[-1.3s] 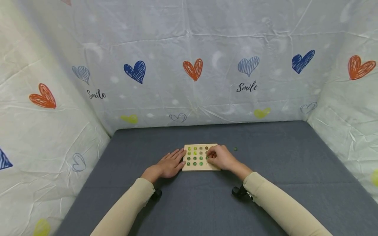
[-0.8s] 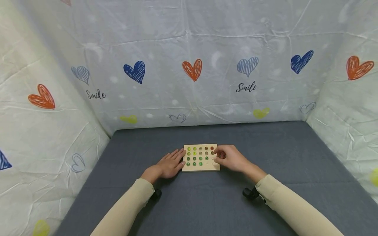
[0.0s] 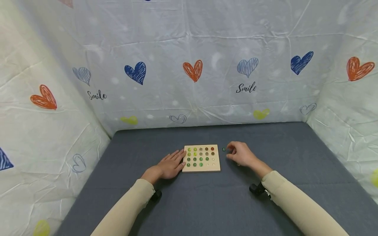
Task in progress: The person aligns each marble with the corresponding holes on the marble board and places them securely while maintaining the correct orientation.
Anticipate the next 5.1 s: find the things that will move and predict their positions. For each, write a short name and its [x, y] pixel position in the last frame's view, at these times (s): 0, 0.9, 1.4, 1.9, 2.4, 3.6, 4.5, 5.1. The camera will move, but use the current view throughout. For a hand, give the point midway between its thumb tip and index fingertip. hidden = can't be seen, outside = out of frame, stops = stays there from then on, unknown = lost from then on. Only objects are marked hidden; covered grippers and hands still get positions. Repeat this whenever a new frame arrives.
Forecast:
green glass marble: [224, 149] [224, 149] [224, 150] [224, 151] [224, 152] [218, 160] [208, 163] [208, 164]
right hand: [214, 150] [212, 149] [211, 150] [211, 150] [211, 151] [205, 160] [196, 163] [195, 163]

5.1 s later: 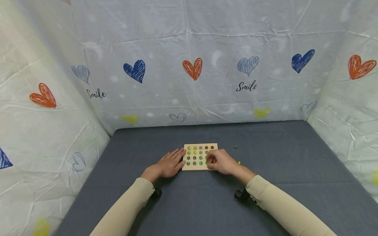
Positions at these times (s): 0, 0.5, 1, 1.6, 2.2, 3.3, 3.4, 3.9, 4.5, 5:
pale green glass marble: [235, 147] [235, 147] [235, 147] [235, 147] [235, 147] [235, 147] [235, 148] [231, 150] [225, 152] [218, 155]
right hand: [195, 161] [200, 160] [213, 157] [225, 148] [223, 146] [221, 146] [221, 147] [218, 149] [212, 152] [205, 155]

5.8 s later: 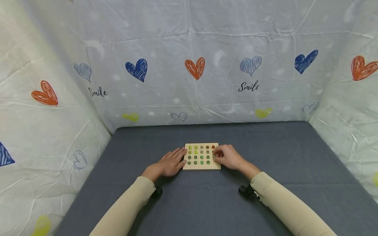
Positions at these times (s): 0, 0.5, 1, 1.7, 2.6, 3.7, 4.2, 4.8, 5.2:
yellow glass marble: [240, 163] [240, 163] [240, 163] [240, 163] [236, 159] [225, 159] [220, 160] [216, 162] [215, 162]
right hand: [202, 156] [210, 155] [226, 156] [226, 161] [222, 158] [212, 159] [206, 160] [202, 162] [203, 161]

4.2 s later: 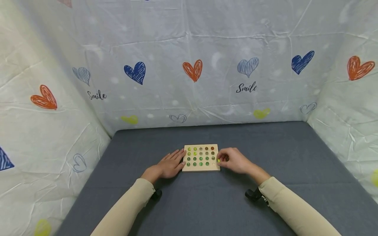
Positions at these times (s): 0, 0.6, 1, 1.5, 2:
right hand: [205, 161] [201, 163] [202, 162] [220, 145] [222, 142]

